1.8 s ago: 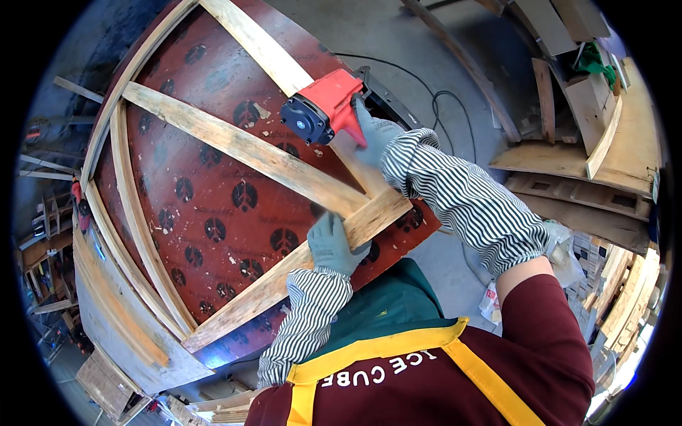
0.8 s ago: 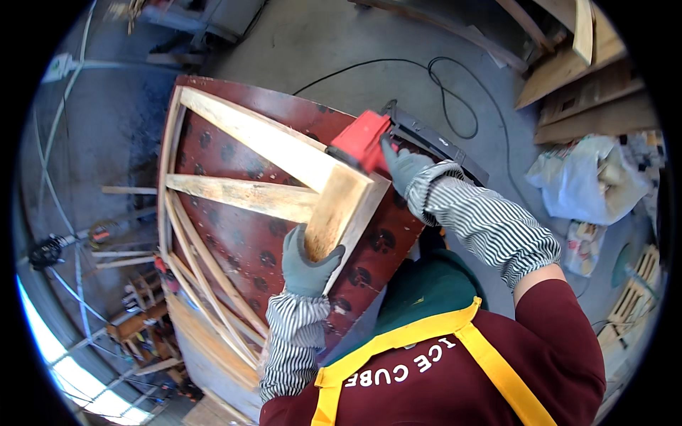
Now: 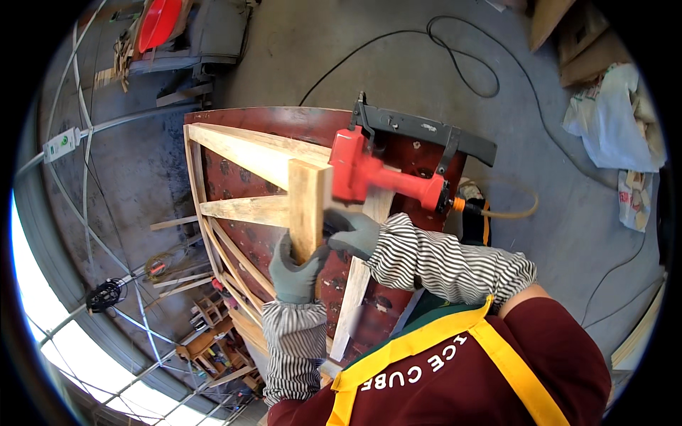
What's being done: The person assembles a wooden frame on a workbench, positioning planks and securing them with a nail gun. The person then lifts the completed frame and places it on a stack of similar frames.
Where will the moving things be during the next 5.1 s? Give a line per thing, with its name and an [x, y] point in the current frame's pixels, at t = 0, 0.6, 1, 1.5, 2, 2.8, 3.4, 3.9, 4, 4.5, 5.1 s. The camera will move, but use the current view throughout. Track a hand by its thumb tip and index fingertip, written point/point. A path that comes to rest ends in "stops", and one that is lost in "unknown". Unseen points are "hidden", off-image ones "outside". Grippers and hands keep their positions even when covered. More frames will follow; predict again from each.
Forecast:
red pneumatic nail gun: [386, 170] [386, 170] [386, 170] [378, 158] [406, 107] [391, 188] [430, 204] [422, 205] [425, 205] [412, 163] [393, 171]
wooden frame with diagonal braces: [243, 210] [245, 211] [258, 214] [260, 220] [265, 214] [270, 211] [267, 213] [263, 213] [267, 211] stops
left hand: [322, 247]/[301, 231] [367, 234]/[337, 217] [352, 224]/[353, 220] [355, 242]/[361, 236] [364, 233]/[366, 231] [374, 223]/[364, 224] [373, 222]/[358, 223] [370, 221]/[327, 213] [375, 220]/[334, 211] [374, 218]/[356, 214] [398, 224]/[367, 218]
right hand: [332, 246]/[310, 211] [364, 207]/[366, 205] [367, 211]/[374, 216] [415, 196]/[399, 157] [438, 138]/[421, 83] [462, 242]/[442, 208] [483, 254]/[477, 245] [463, 246]/[463, 227] [467, 247]/[465, 226] [453, 202]/[448, 179] [437, 210]/[436, 193]

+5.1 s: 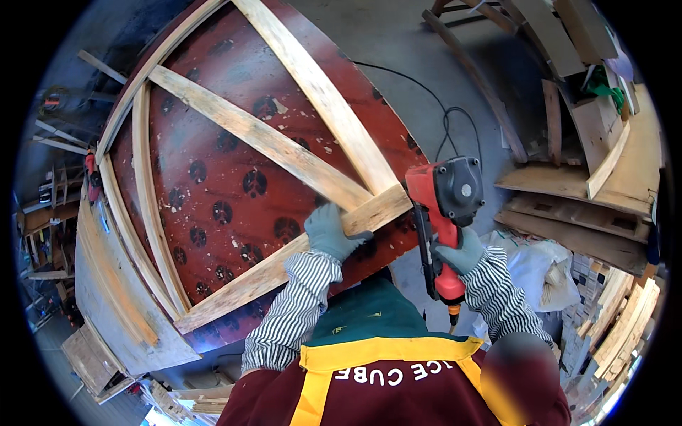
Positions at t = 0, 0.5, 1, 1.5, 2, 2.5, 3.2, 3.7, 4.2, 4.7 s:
red pneumatic nail gun: [441, 208] [440, 211] [437, 214] [454, 229] [431, 248] [418, 251] [408, 258] [404, 259] [397, 264] [393, 268]
right hand: [436, 250]/[435, 237] [432, 254]/[434, 237] [428, 256]/[431, 237] [441, 272]/[442, 249] [423, 298]/[420, 285] [405, 275]/[402, 264] [401, 262]/[398, 257] [401, 265]/[398, 261] [394, 273]/[391, 268] [383, 275]/[381, 271]

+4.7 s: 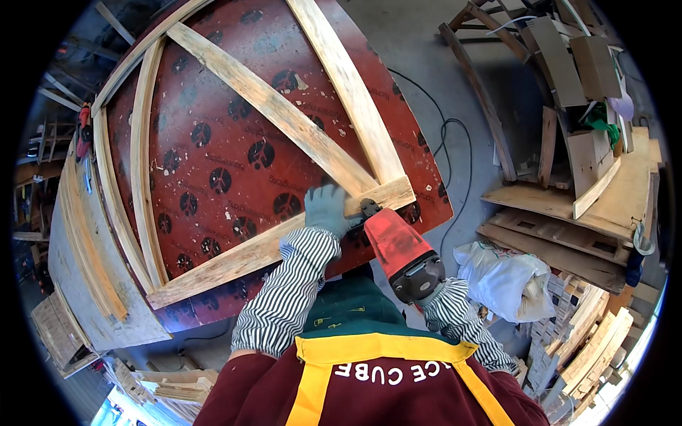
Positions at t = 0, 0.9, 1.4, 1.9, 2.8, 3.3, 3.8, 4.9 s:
red pneumatic nail gun: [401, 250] [439, 224] [424, 243] [410, 252] [413, 254] [432, 250] [410, 259] [406, 254]
right hand: [391, 257]/[389, 253] [441, 246]/[446, 255] [425, 270]/[425, 249] [415, 275]/[415, 254] [404, 264]/[403, 242] [414, 285]/[413, 262] [400, 268]/[399, 245] [399, 262]/[398, 237]

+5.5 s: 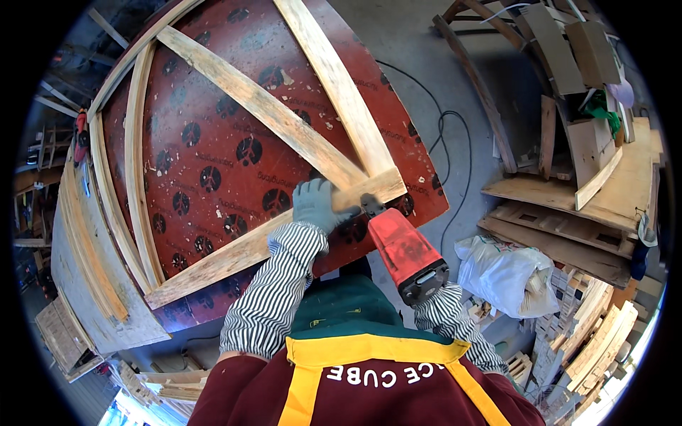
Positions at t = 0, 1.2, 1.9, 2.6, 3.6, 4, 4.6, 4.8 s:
red pneumatic nail gun: [405, 251] [372, 139] [351, 177] [317, 239] [317, 239] [317, 239] hidden hidden
wooden frame with diagonal braces: [252, 95] [86, 228] hidden hidden hidden [159, 259] [200, 200] [187, 199]
left hand: [354, 212]/[330, 184] [215, 389]/[179, 349] unknown
right hand: [396, 260]/[395, 232] [343, 179]/[343, 143] [30, 274]/[42, 256] unknown

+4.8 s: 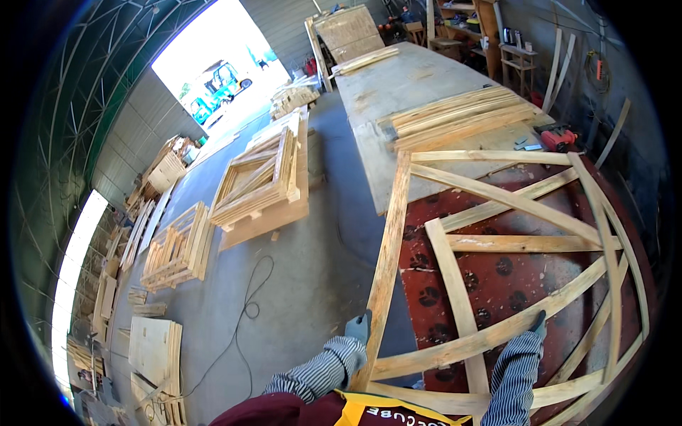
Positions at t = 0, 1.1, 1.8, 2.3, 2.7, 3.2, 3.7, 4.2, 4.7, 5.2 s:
wooden frame with diagonal braces: [517, 304] [294, 181] [228, 188] [230, 180] [233, 183] [241, 185] [243, 184] [242, 185] [249, 177] [249, 177]
left hand: [364, 314]/[363, 325] [212, 254]/[215, 255] [181, 238]/[184, 241] [185, 217]/[187, 219] [192, 211]/[194, 215] [214, 214]/[211, 214] [213, 227]/[210, 230] [214, 226]/[211, 228] [216, 219]/[213, 213] [238, 216]/[240, 208]
right hand: [543, 310]/[532, 313] [285, 205]/[294, 206] [234, 175]/[242, 181] [241, 169]/[248, 175] [245, 173]/[250, 178] [246, 191]/[252, 188] [245, 209]/[252, 204] [243, 209]/[250, 201] [232, 233]/[242, 231] [242, 242]/[251, 245]

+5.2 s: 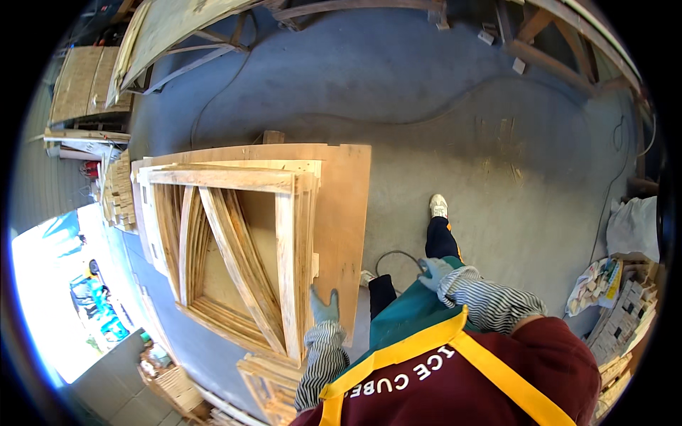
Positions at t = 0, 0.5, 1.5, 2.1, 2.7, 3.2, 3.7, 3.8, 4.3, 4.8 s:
left hand: [336, 293]/[312, 286] [383, 285]/[374, 277] [407, 314]/[399, 309] [433, 288]/[429, 284] [484, 201]/[471, 201] [554, 211]/[545, 215] [579, 208]/[569, 212] [586, 211]/[577, 215] [612, 220]/[604, 222] [612, 229]/[603, 233]
right hand: [421, 277]/[423, 260] [486, 271]/[490, 266] [531, 285]/[530, 282] [554, 260]/[552, 260] [588, 210]/[587, 214] [624, 167]/[623, 169] [619, 167]/[617, 170] [622, 163]/[621, 166] [631, 154]/[629, 156] [633, 144]/[631, 146]

